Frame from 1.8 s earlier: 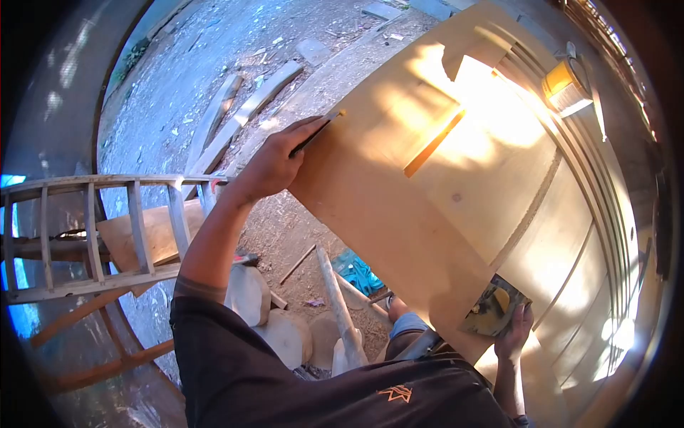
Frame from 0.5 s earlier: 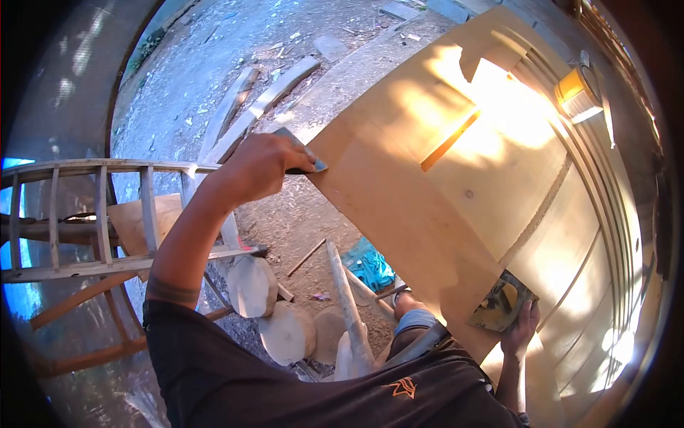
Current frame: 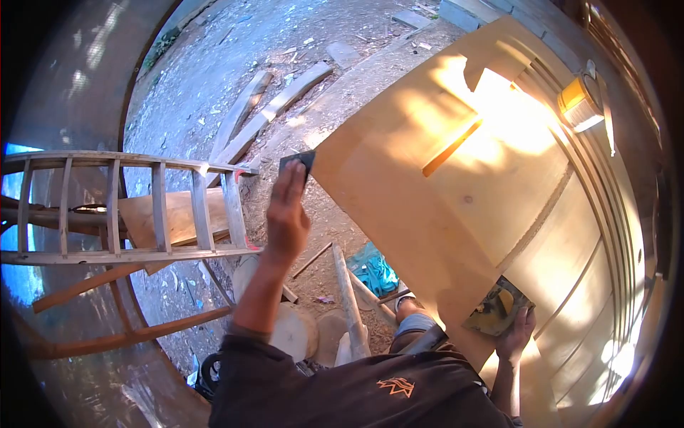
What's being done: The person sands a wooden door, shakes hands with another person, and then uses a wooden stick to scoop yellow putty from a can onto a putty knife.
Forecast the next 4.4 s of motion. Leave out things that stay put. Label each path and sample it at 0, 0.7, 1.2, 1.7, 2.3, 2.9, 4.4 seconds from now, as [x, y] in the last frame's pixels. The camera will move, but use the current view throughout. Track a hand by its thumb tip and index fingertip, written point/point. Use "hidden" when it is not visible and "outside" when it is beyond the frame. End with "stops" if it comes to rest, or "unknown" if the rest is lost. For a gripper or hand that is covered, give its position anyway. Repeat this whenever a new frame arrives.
small dark blue putty scraper: [297, 165] [277, 195] [315, 172] [329, 189] [318, 217] [364, 215] [396, 270]
wide metal putty knife smeared with yellow putty: [498, 308] [499, 307] [510, 324] [523, 342] [521, 342] [517, 351] [521, 366]
left hand: [290, 198]/[301, 164] [272, 213]/[277, 181] [296, 189]/[320, 167] [328, 209]/[348, 175] [321, 237]/[329, 213] [353, 237]/[368, 214] [376, 287]/[402, 262]
right hand: [526, 306]/[518, 293] [523, 308]/[515, 294] [537, 326]/[530, 312] [545, 343]/[539, 332] [544, 343]/[538, 334] [541, 351]/[536, 345] [540, 370]/[537, 358]

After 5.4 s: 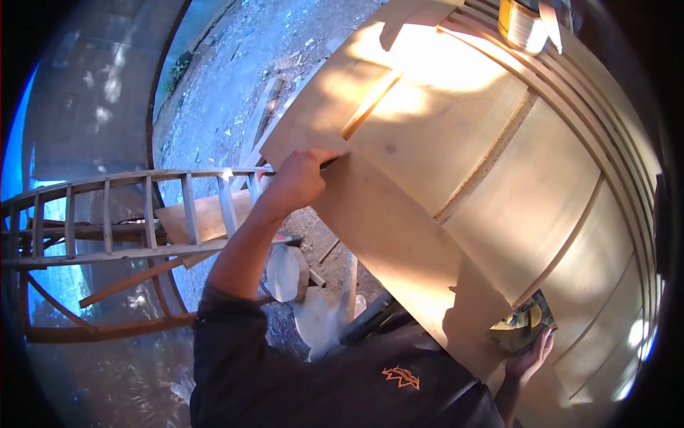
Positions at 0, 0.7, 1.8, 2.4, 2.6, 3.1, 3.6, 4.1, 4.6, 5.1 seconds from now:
small dark blue putty scraper: [331, 160] [395, 214] [359, 203] [278, 130] [319, 166] [281, 121] [363, 266] [305, 154] [288, 135] [306, 183]
wide metal putty knife smeared with yellow putty: [524, 323] [517, 310] [520, 307] [520, 315] [522, 319] [523, 320] [520, 311] [521, 310] [520, 310] [516, 300]
left hand: [310, 169]/[332, 150] [385, 229]/[400, 201] [354, 222]/[363, 196] [273, 141]/[287, 124] [314, 183]/[323, 160] [275, 130]/[291, 116] [340, 268]/[372, 251] [301, 167]/[310, 150] [283, 146]/[299, 129] [292, 191]/[317, 174]
right hand: [547, 335]/[548, 322] [538, 326]/[544, 311] [529, 328]/[543, 316] [521, 332]/[545, 322] [520, 333]/[547, 325] [524, 334]/[549, 327] [531, 331]/[546, 321] [532, 329]/[548, 318] [539, 330]/[545, 317] [538, 318]/[545, 304]

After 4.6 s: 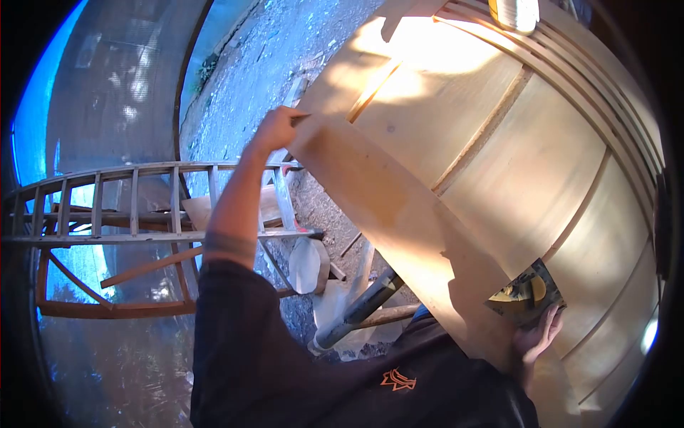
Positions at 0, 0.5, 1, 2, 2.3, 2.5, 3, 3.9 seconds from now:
small dark blue putty scraper: [298, 119] [314, 161] [420, 280] [332, 235] [330, 209] [365, 238] [350, 205] [361, 218]
wide metal putty knife smeared with yellow putty: [527, 294] [523, 283] [535, 319] [559, 320] [556, 317] [553, 321] [554, 358] [559, 362]
left hand: [294, 128]/[309, 114] [301, 168]/[325, 153] [403, 288]/[432, 271] [333, 251]/[337, 233] [320, 226]/[335, 196] [356, 254]/[379, 230] [349, 217]/[360, 195] [356, 231]/[368, 202]
right hand: [547, 316]/[554, 302] [546, 304]/[554, 290] [563, 331]/[557, 318] [564, 336]/[583, 322] [558, 335]/[578, 325] [570, 334]/[568, 323] [576, 367]/[572, 352] [580, 371]/[572, 360]

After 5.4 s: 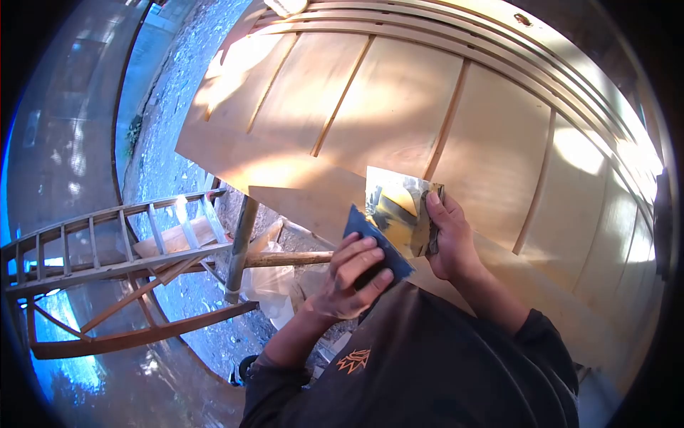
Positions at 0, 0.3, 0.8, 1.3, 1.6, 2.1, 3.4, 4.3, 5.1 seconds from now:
small dark blue putty scraper: [376, 248] [347, 232] [383, 235] [360, 263] [340, 273] [310, 260] [342, 284] [325, 258] [309, 258]
wide metal putty knife smeared with yellow putty: [402, 212] [414, 244] [410, 269] [392, 275] [399, 252] [395, 241] [413, 248] [418, 246] [382, 208]
left hand: [382, 276]/[392, 276] [342, 258]/[361, 244] [380, 284]/[408, 267] [344, 292]/[378, 285] [306, 289]/[347, 270] [313, 277]/[305, 252] [336, 304]/[345, 292] [322, 272]/[325, 238] [295, 267]/[321, 249]
right hand: [434, 191]/[412, 190] [450, 214]/[425, 214] [434, 230]/[406, 239] [414, 246]/[397, 251] [434, 223]/[409, 227] [432, 214]/[405, 217] [446, 228]/[423, 227] [461, 229]/[444, 227] [413, 192]/[398, 198]

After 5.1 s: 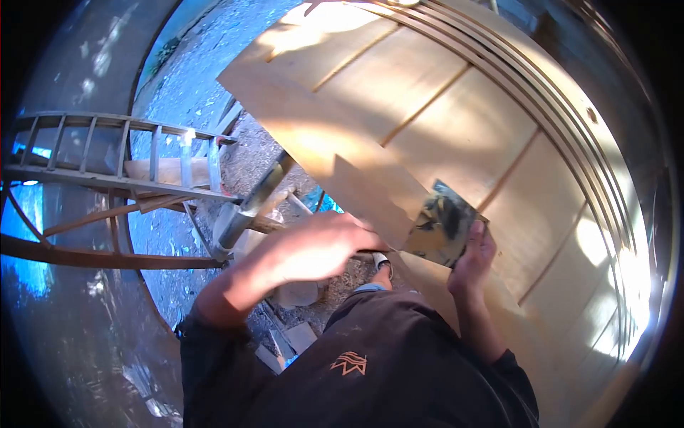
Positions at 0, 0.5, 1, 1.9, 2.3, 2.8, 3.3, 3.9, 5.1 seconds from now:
small dark blue putty scraper: [374, 250] [268, 69] [276, 72] [334, 127] [370, 158] [308, 99] [347, 123] [397, 179] [391, 194]
wide metal putty knife smeared with yellow putty: [444, 225] [463, 245] [462, 244] [464, 229] [466, 231] [464, 228] [470, 233] [480, 230] [492, 235]
left hand: [355, 254]/[391, 245] [259, 76]/[273, 68] [263, 78]/[282, 72] [323, 137]/[340, 125] [360, 161]/[382, 150] [299, 101]/[317, 93] [339, 130]/[350, 122] [384, 186]/[404, 173] [380, 211]/[392, 190]
right hand: [479, 222]/[461, 222] [486, 254]/[479, 253] [488, 250]/[475, 255] [492, 236]/[477, 243] [494, 237]/[480, 245] [493, 235]/[478, 241] [496, 237]/[480, 247] [506, 237]/[490, 247] [522, 239]/[505, 237]

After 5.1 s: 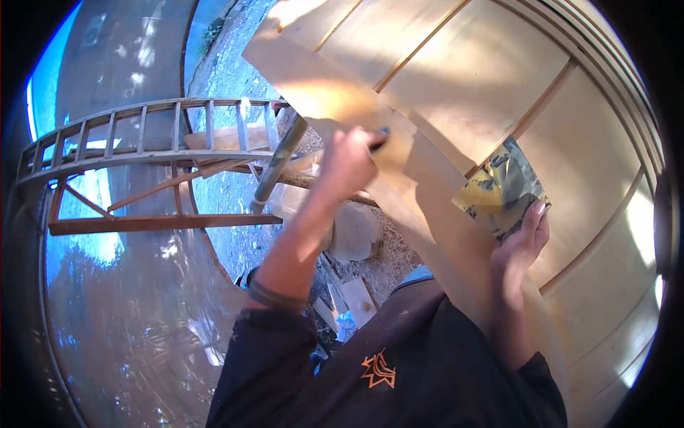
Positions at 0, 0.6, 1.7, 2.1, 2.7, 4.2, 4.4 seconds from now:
small dark blue putty scraper: [378, 139] [280, 67] [357, 144] [268, 65] [371, 151] [473, 212] [488, 273]
wide metal putty knife smeared with yellow putty: [501, 190] [508, 194] [510, 196] [511, 200] [512, 194] [577, 196] [593, 197]
left hand: [364, 158]/[381, 135] [290, 74]/[294, 64] [342, 155]/[364, 137] [264, 66]/[278, 55] [354, 162]/[387, 147] [456, 231]/[475, 207] [470, 286]/[493, 264]
right hand: [543, 201]/[521, 195] [546, 209]/[528, 197] [550, 209]/[533, 193] [549, 217]/[533, 201] [550, 205]/[528, 199] [609, 222]/[595, 204] [623, 224]/[608, 206]

